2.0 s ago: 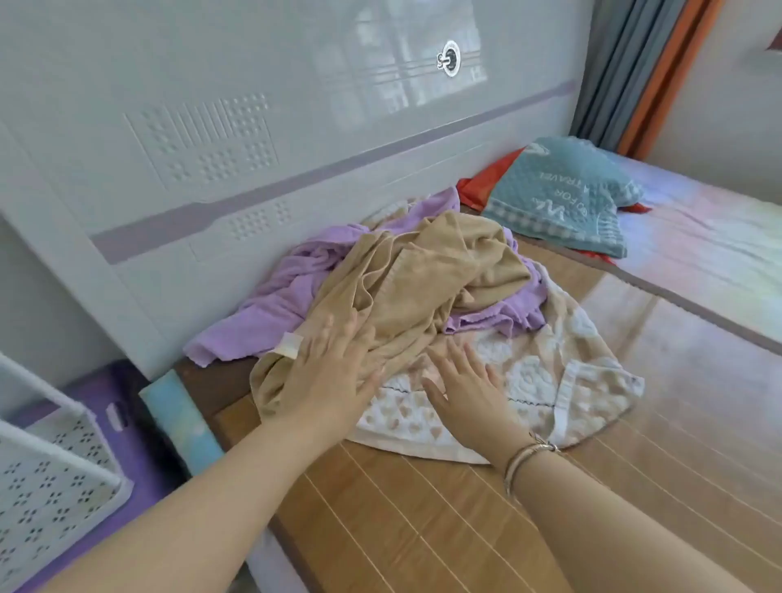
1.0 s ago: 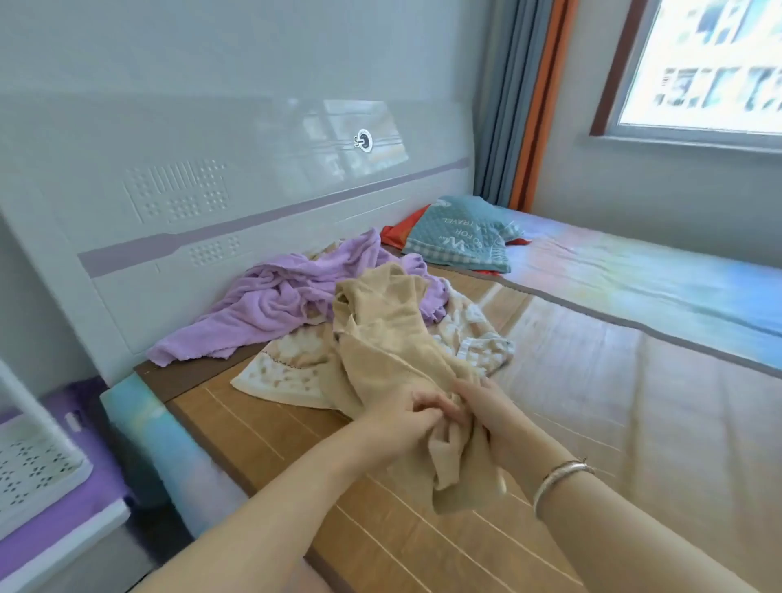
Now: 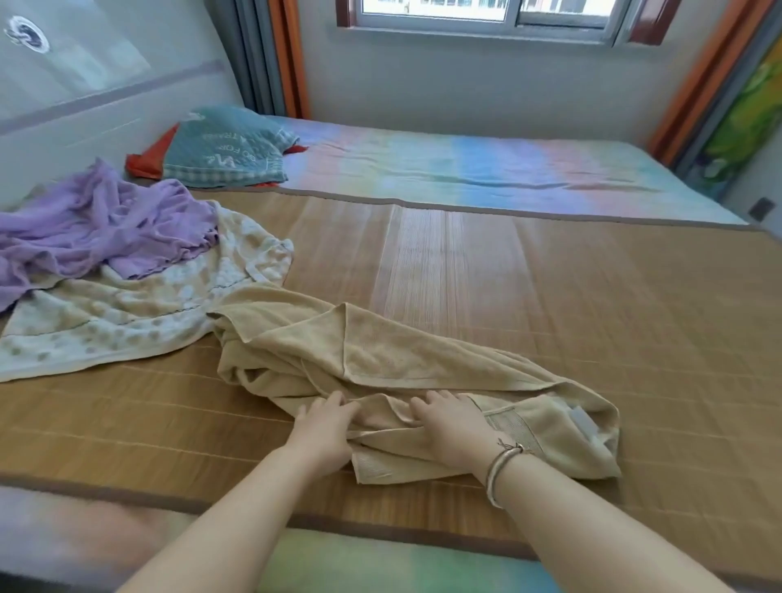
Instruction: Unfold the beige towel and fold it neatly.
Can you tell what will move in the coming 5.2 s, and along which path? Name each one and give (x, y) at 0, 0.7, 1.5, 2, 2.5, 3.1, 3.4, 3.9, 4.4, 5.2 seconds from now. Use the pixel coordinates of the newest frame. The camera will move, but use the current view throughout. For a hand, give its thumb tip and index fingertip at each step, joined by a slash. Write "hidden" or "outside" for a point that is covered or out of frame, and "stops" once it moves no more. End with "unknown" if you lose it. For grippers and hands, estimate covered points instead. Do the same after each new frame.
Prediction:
beige towel: (409, 379) (419, 463) (421, 443) (406, 255) (434, 121) (433, 313) (427, 347) (437, 325) (455, 330) (534, 372)
left hand: (345, 436)/(366, 409) (432, 322)/(419, 338) (284, 352)/(294, 349) (355, 160)/(372, 153) (337, 143)/(348, 154) (330, 388)/(343, 388) (334, 451)/(342, 404) (453, 353)/(458, 328) (520, 354)/(514, 331) (549, 326)/(546, 310)
right hand: (430, 428)/(416, 407) (450, 413)/(434, 362) (544, 358)/(531, 363) (496, 156)/(481, 148) (535, 160)/(520, 135) (562, 399)/(543, 393) (535, 433)/(530, 417) (533, 351)/(524, 326) (579, 360)/(582, 338) (598, 339)/(588, 323)

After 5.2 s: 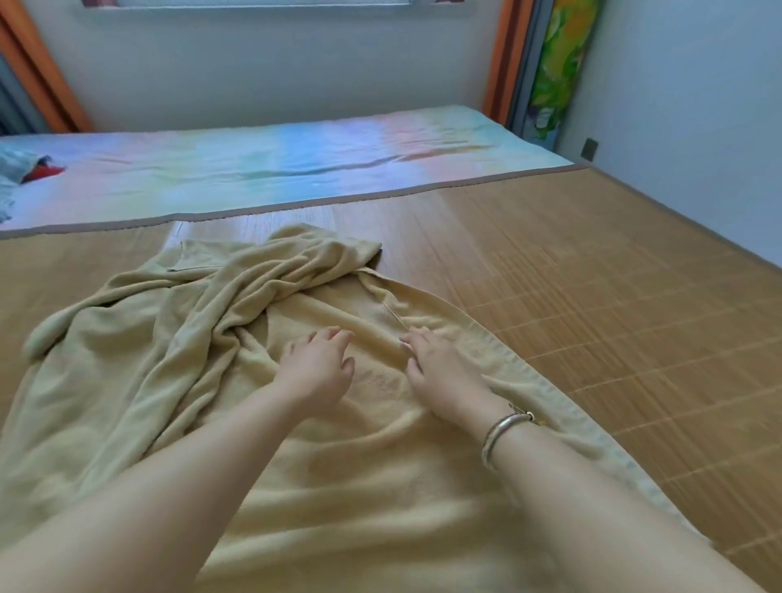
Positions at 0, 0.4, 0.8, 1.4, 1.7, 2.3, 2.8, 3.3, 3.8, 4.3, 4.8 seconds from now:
beige towel: (330, 434) (266, 387) (215, 405) (327, 413) (408, 365) (446, 334) (453, 400) (475, 366) (546, 368) (516, 343) (455, 374)
left hand: (350, 351)/(351, 326) (247, 318)/(265, 293) (77, 342)/(62, 327) (404, 329)/(400, 311) (464, 298)/(452, 275) (543, 318)/(548, 295) (665, 499)/(614, 419) (579, 353)/(547, 314) (624, 319)/(589, 282) (418, 364)/(404, 320) (216, 465)/(220, 426)
right hand: (411, 354)/(401, 331) (292, 320)/(287, 293) (270, 337)/(273, 307) (435, 344)/(437, 312) (482, 304)/(484, 277) (574, 306)/(566, 289) (732, 459)/(746, 490) (631, 383)/(629, 343) (670, 348)/(666, 314) (485, 362)/(474, 318) (319, 413)/(326, 363)

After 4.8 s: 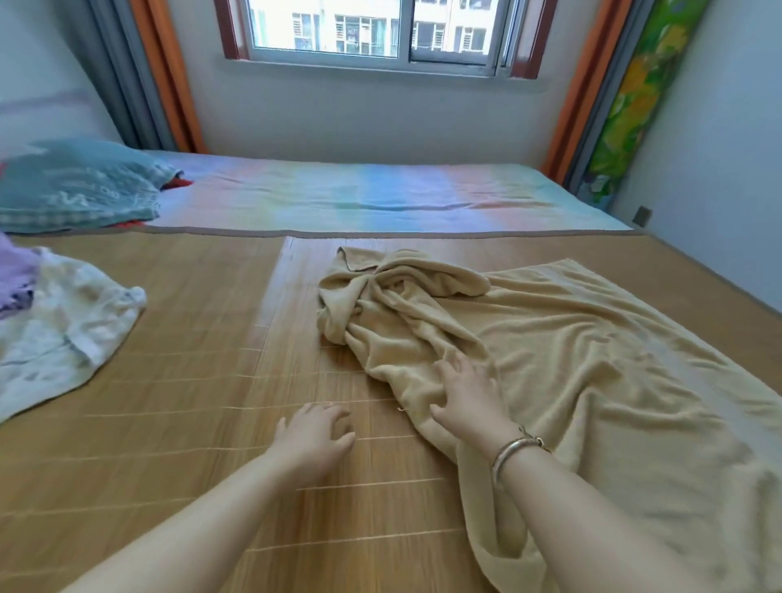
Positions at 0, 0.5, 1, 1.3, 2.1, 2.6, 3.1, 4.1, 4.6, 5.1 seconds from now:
beige towel: (550, 385) (538, 366) (502, 383) (508, 397) (560, 415) (444, 350) (282, 396) (252, 409) (261, 435) (294, 406)
left hand: (355, 427)/(350, 400) (388, 350)/(401, 351) (346, 355)/(345, 357) (348, 493)/(346, 490) (424, 471)/(439, 477) (298, 316)/(261, 302) outside (31, 494)/(59, 454) (205, 350)/(213, 336) (262, 322)/(241, 298)
right hand: (433, 401)/(437, 363) (418, 359)/(403, 369) (381, 339)/(377, 345) (400, 371)/(422, 360) (469, 367)/(474, 385) (311, 287)/(303, 297) (127, 441)/(136, 419) (185, 466)/(211, 437) (285, 335)/(296, 331) (290, 347)/(301, 349)

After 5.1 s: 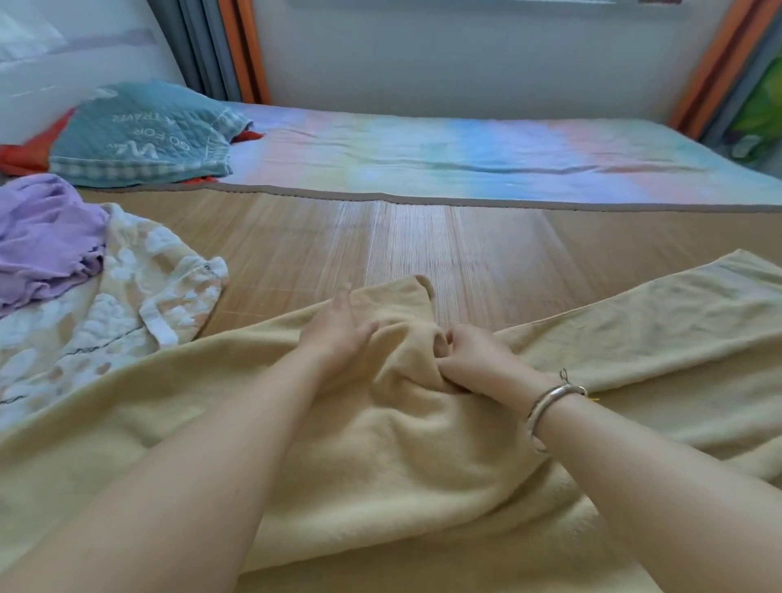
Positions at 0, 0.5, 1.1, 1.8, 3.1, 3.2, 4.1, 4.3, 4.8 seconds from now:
beige towel: (428, 440) (393, 429) (377, 403) (615, 404) outside outside outside outside (355, 309)
white and tan heart-patterned towel: (110, 312) (110, 312) (110, 312) (110, 312) (110, 312) (110, 312) (110, 312) (110, 312) (23, 341)
left hand: (379, 317)/(347, 281) (281, 272)/(270, 269) (324, 310)/(319, 274) (658, 325)/(661, 319) outside outside (699, 311)/(656, 274) (466, 274)/(437, 251) (196, 251)/(193, 243)
right hand: (424, 358)/(438, 362) (409, 310)/(404, 298) (436, 316)/(422, 291) (694, 311)/(700, 290) outside outside outside (592, 291)/(572, 264) (277, 233)/(272, 230)

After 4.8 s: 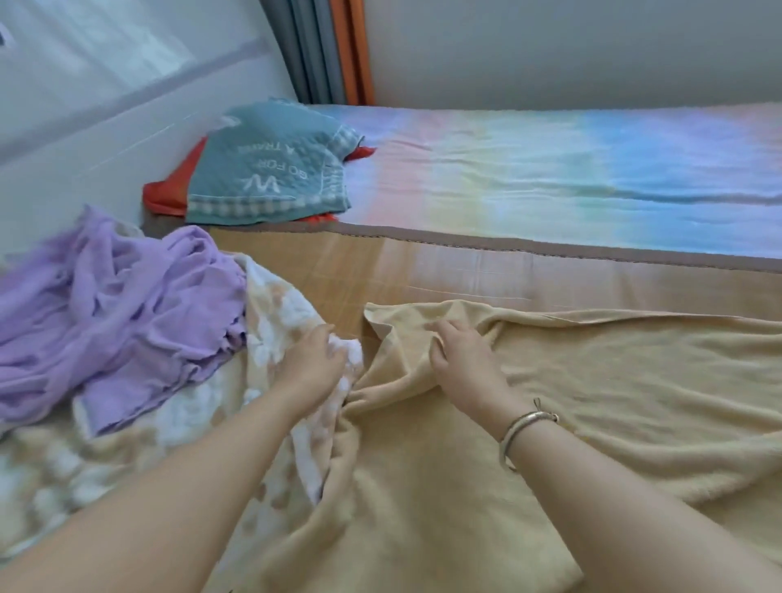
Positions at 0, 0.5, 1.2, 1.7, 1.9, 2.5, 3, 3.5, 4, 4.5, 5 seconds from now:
beige towel: (538, 459) (489, 407) (414, 417) (450, 394) (442, 370) (535, 507) (535, 507) outside outside (703, 429) (703, 429)
white and tan heart-patterned towel: (183, 428) (175, 445) (164, 417) stops
left hand: (341, 345)/(334, 326) (297, 347)/(298, 330) (352, 357)/(356, 327) (370, 334)/(356, 302) (371, 334)/(356, 301) (436, 449)/(417, 398) outside outside outside unknown
right hand: (434, 337)/(424, 323) (375, 314)/(371, 312) (379, 305)/(373, 296) (401, 285)/(396, 279) (409, 279)/(392, 238) (539, 443)/(513, 396) outside outside outside unknown

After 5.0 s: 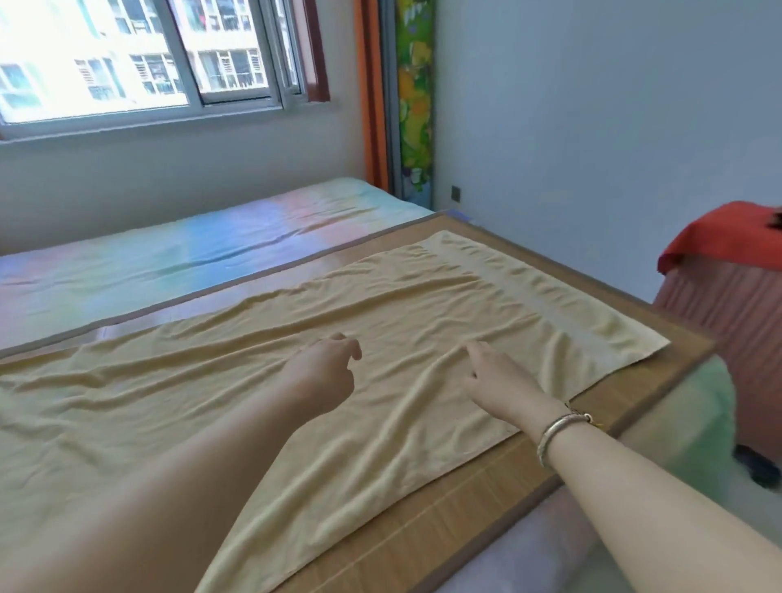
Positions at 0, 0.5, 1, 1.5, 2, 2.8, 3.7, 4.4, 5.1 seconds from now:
beige towel: (293, 361) (293, 361) (477, 307) (496, 317) (449, 287) (243, 289) outside outside outside
left hand: (334, 366)/(359, 351) (465, 303)/(476, 293) (513, 272)/(528, 261) (524, 273)/(532, 272) (493, 248)/(520, 236) (262, 178)/(279, 183) outside outside outside
right hand: (471, 369)/(461, 345) (556, 311)/(555, 302) (574, 293)/(590, 288) (560, 296)/(575, 302) (516, 243)/(522, 244) (293, 193)/(296, 203) outside outside outside

